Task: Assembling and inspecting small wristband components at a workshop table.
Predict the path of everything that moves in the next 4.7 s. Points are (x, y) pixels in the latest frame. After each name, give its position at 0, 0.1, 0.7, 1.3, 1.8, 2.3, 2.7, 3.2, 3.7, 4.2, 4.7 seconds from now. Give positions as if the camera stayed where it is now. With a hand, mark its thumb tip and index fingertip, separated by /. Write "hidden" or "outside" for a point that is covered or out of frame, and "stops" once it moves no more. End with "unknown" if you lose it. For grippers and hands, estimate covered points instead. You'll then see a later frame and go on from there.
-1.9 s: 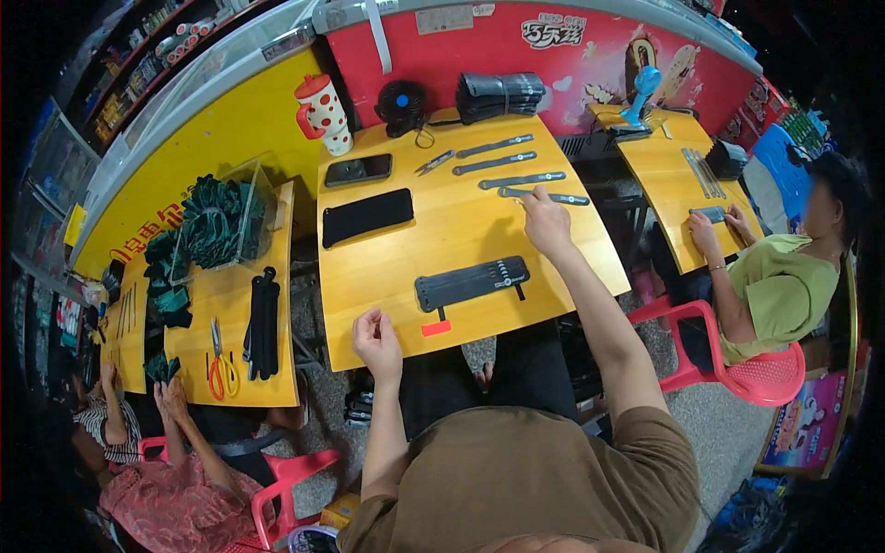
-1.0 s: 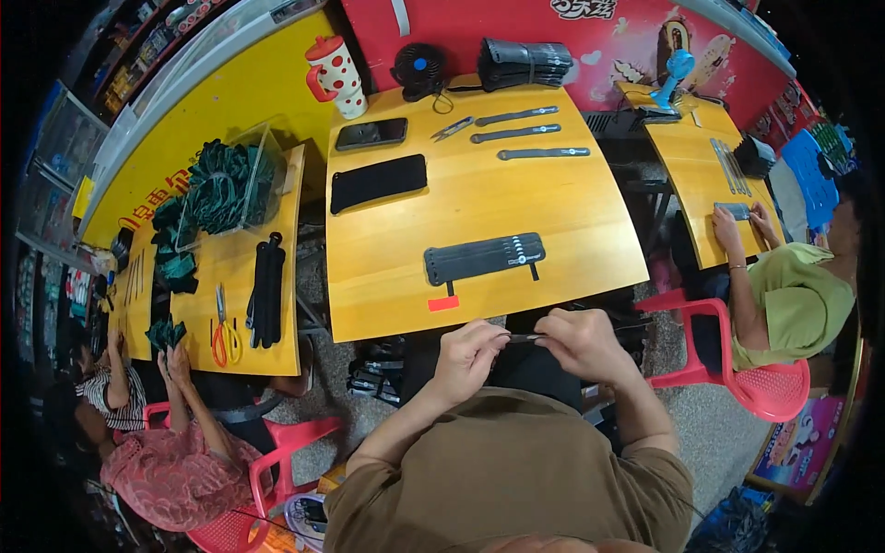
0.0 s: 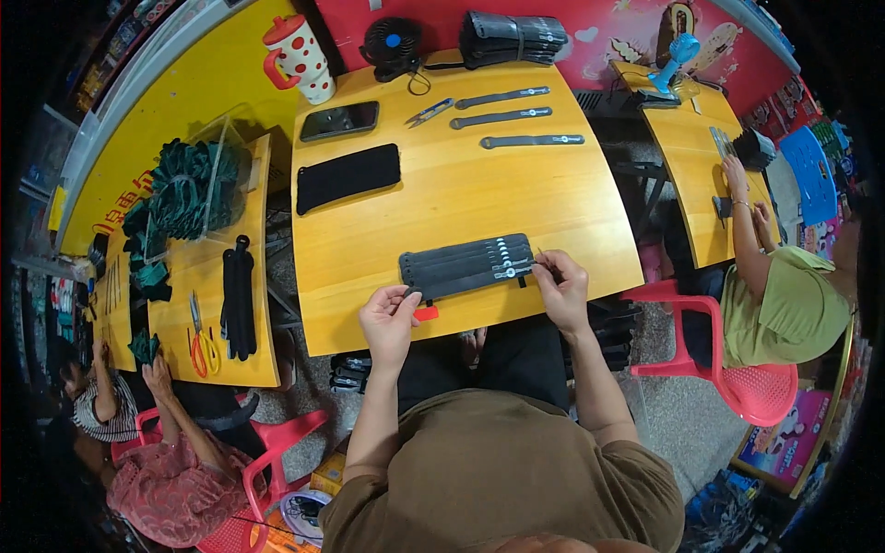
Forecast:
small thin metal pick tool: (534, 261) (534, 261) (530, 259) (528, 259) (533, 258) (534, 258) (534, 257) (531, 257) (534, 257) (550, 246) hidden
left hand: (416, 294)/(411, 290) (415, 293)/(409, 289) (413, 297)/(407, 294) (413, 295)/(406, 292) (419, 293)/(408, 289) (421, 294)/(407, 289) (418, 294)/(404, 287) (413, 294)/(401, 289) (411, 290)/(403, 287) (407, 287)/(406, 280) (390, 284)/(387, 276)
right hand: (536, 266)/(539, 262) (534, 266)/(537, 260) (534, 268)/(538, 264) (531, 266)/(535, 261) (536, 266)/(538, 261) (536, 265)/(539, 261) (536, 266)/(539, 261) (537, 265)/(539, 259) (539, 263)/(542, 253) (544, 254)/(551, 244) (563, 254)/(572, 242)

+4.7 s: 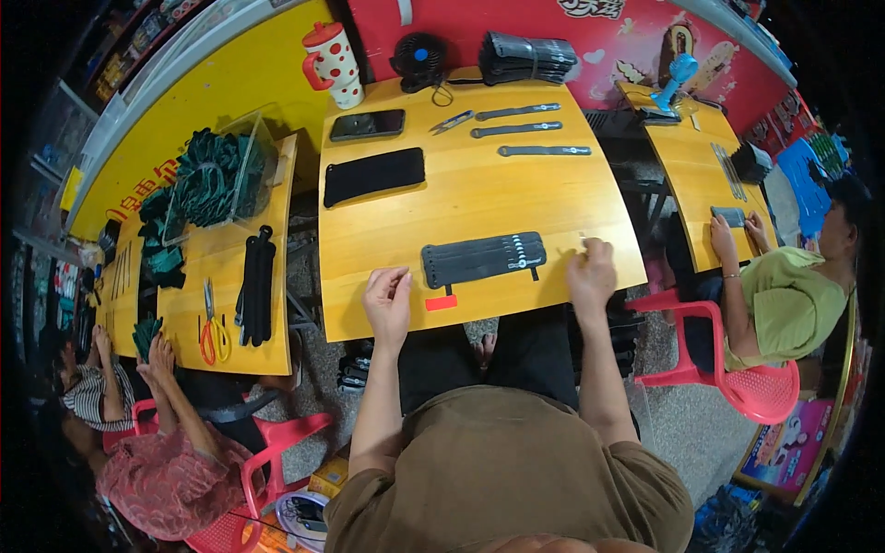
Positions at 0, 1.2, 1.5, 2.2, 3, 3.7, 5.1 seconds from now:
gray strap with white logo: (545, 151) (545, 151) (545, 151) (548, 271) (506, 294) (504, 208) (500, 212)
small thin metal pick tool: hidden (570, 232) (547, 174) (557, 224) (564, 283) (561, 200) (582, 255)
left hand: (412, 276)/(409, 269) (514, 254)/(499, 212) (523, 263)/(515, 216) (529, 297)/(533, 256) (449, 307)/(450, 306) (449, 214)/(444, 208) (519, 263)/(538, 257)
right hand: (574, 255)/(582, 243) (558, 238)/(570, 229) (557, 184)/(555, 175) (564, 276)/(561, 271) (562, 287)/(563, 284) (561, 211)/(562, 203) (575, 267)/(581, 261)

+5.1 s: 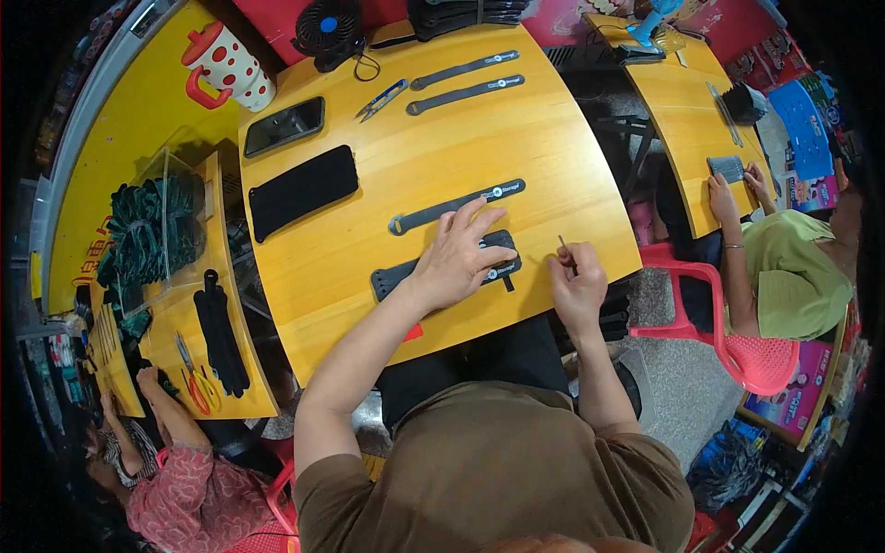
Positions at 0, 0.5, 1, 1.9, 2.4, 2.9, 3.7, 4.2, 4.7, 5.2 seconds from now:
gray strap with white logo: (456, 205) (458, 204) (466, 285) (458, 289) stops
small thin metal pick tool: (563, 243) (522, 181) (522, 204) (522, 248) (521, 251) (524, 248) (525, 245) (537, 240) (544, 206) (431, 92)
left hand: (488, 263)/(509, 255) (407, 230)/(403, 211) (400, 303)/(405, 291) (399, 310)/(386, 300) (398, 310)/(386, 302) (402, 306)/(388, 299) (402, 305)/(382, 297) (393, 301)/(380, 293) (426, 284)/(406, 244) (383, 292)/(359, 275)
right hand: (556, 258)/(562, 251) (523, 196)/(530, 181) (549, 264)/(549, 264) (524, 265)/(528, 255) (522, 265)/(527, 255) (525, 263)/(530, 252) (524, 261)/(530, 255) (527, 253)/(536, 251) (542, 219)/(546, 209) (448, 103)/(448, 97)

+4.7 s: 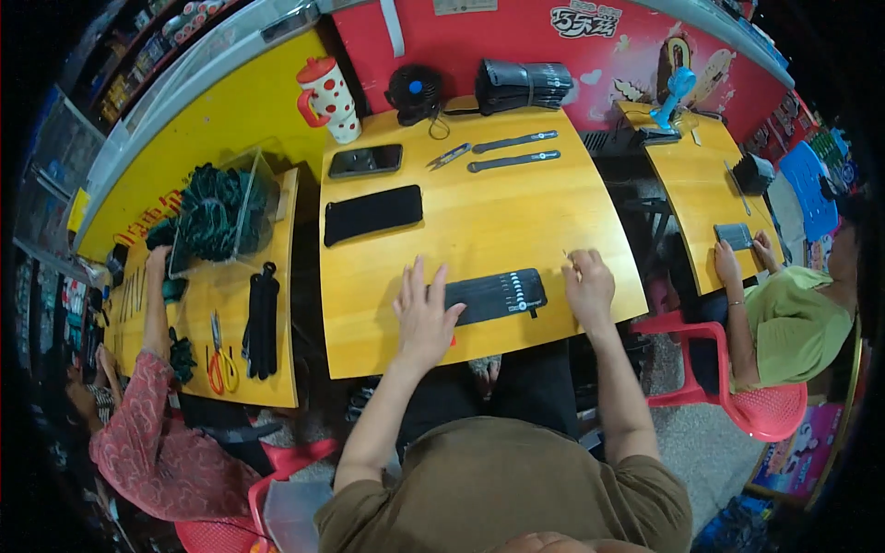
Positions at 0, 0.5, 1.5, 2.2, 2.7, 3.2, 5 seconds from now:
gray strap with white logo: (514, 160) (518, 156) (508, 372) (485, 321) stops
small thin metal pick tool: (567, 254) (485, 156) hidden hidden hidden hidden (547, 297)
left hand: (461, 310)/(450, 271) (424, 307)/(406, 289) (455, 375)/(456, 366) (432, 334)/(430, 332) (432, 335)/(428, 332) (438, 337)/(430, 329) (432, 333)/(426, 331)
right hand: (565, 265)/(568, 257) (497, 167)/(497, 162) (567, 371)/(569, 362) (545, 308)/(546, 300) (543, 309)/(545, 304) (546, 307)/(547, 301) (551, 307)/(551, 304)

